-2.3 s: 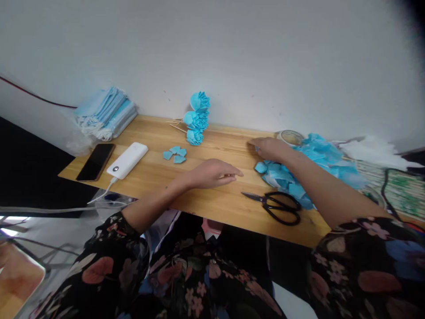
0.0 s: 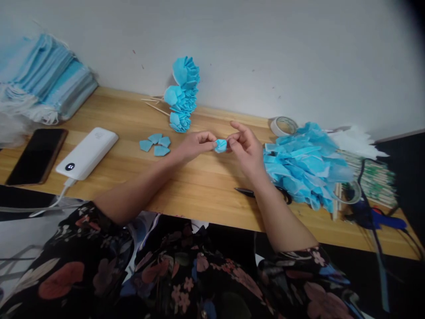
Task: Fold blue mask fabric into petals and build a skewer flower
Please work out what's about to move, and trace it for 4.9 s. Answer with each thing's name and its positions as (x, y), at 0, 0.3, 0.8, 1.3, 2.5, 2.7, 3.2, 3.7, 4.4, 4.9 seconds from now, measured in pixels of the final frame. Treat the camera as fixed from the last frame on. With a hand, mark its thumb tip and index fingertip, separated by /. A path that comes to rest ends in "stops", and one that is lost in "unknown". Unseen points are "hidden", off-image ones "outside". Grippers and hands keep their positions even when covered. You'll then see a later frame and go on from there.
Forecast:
small folded blue fabric petal: (221, 145) (221, 140) (220, 141) (221, 140) (224, 138) (224, 139) (223, 139) (223, 139) (212, 141) (215, 146)
black scissors: (251, 193) (251, 193) (251, 193) (251, 193) (251, 193) (251, 193) (251, 193) (251, 193) (251, 193) (264, 202)
left hand: (219, 145)/(214, 145) (219, 140)/(213, 142) (217, 141)/(212, 145) (217, 138)/(213, 142) (216, 145)/(216, 147) (217, 146)/(216, 148) (216, 145)/(215, 148) (218, 129)/(215, 134) (213, 131)/(208, 138) (220, 135)/(211, 143)
right hand: (227, 137)/(227, 122) (220, 141)/(223, 126) (225, 139)/(227, 125) (218, 144)/(222, 128) (219, 143)/(221, 129) (219, 144)/(221, 129) (219, 143)/(221, 127) (221, 141)/(226, 119) (263, 190)/(248, 177) (274, 207)/(260, 188)

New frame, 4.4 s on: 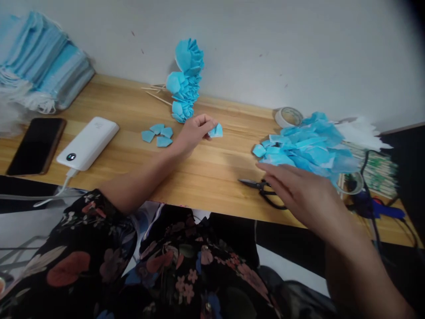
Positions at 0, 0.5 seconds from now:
right hand: (269, 180)/(253, 167) (278, 198)/(264, 179)

